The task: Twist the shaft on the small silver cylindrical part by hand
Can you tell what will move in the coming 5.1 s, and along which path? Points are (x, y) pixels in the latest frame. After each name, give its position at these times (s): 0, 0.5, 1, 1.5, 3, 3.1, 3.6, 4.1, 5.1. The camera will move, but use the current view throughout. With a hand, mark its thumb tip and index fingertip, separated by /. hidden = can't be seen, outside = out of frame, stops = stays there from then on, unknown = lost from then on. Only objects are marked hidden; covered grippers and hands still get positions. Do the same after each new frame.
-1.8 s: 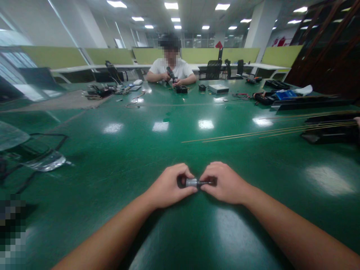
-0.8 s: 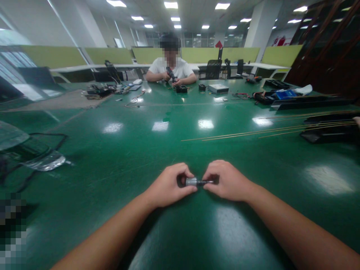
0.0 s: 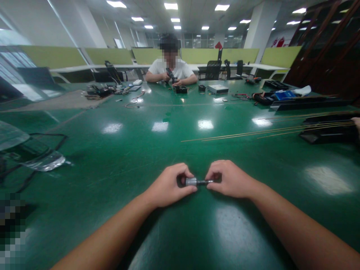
right hand: (210, 186)/(207, 184) (213, 185)/(210, 183) (217, 184)/(214, 182) (219, 184)/(217, 181) (201, 187)/(200, 185) (201, 187)/(200, 185) (204, 187)/(203, 184) (209, 186)/(207, 184) (216, 184)/(212, 182)

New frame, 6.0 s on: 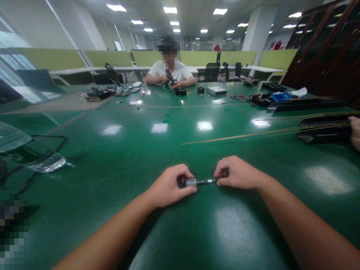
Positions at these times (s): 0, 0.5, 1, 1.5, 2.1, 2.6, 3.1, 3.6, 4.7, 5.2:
right hand: (219, 183)/(216, 181) (197, 186)/(196, 182) (201, 187)/(200, 184) (201, 187)/(200, 185) (202, 187)/(202, 185) (204, 187)/(204, 185) (207, 187)/(205, 185) (209, 186)/(208, 184) (213, 185)/(211, 183) (201, 186)/(198, 182)

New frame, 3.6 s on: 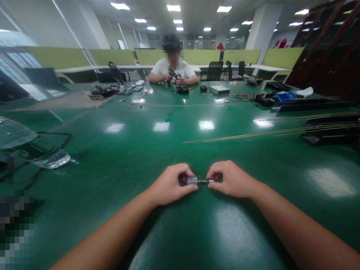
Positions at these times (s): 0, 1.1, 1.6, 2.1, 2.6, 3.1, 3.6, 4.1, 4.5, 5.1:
right hand: (210, 186)/(208, 184) (213, 185)/(211, 183) (202, 185)/(198, 181) (202, 185)/(200, 183) (204, 185)/(202, 184) (206, 185)/(205, 183) (209, 184)/(207, 183) (214, 184)/(211, 183) (218, 182)/(215, 180) (204, 185)/(202, 182)

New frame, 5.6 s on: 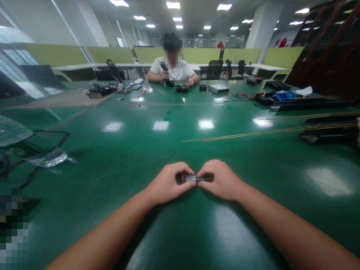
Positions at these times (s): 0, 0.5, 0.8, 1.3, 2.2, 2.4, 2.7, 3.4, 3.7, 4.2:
right hand: (199, 184)/(198, 182) (199, 184)/(198, 182) (200, 184)/(199, 183) (202, 184)/(201, 182) (211, 183)/(208, 182) (212, 183)/(210, 181) (216, 182)/(213, 180) (211, 183)/(209, 181) (197, 183)/(196, 182) (201, 186)/(197, 180)

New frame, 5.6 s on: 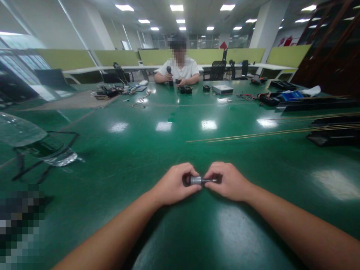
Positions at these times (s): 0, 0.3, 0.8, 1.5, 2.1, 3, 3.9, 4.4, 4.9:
right hand: (207, 185)/(206, 183) (208, 184)/(207, 183) (211, 184)/(210, 182) (224, 178)/(224, 177) (213, 183)/(213, 181) (205, 185)/(203, 182) (212, 185)/(209, 184) (218, 184)/(215, 184) (223, 181)/(220, 180)

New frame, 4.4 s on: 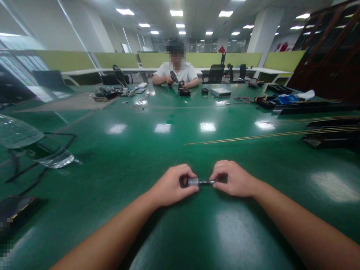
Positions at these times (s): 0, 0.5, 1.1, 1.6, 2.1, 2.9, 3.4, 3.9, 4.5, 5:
right hand: (216, 186)/(212, 186) (220, 183)/(218, 182) (209, 187)/(201, 174) (204, 182)/(196, 167) (202, 184)/(199, 182) (202, 185)/(200, 182) (203, 185)/(202, 183) (205, 185)/(203, 183) (209, 185)/(207, 183) (211, 185)/(210, 182)

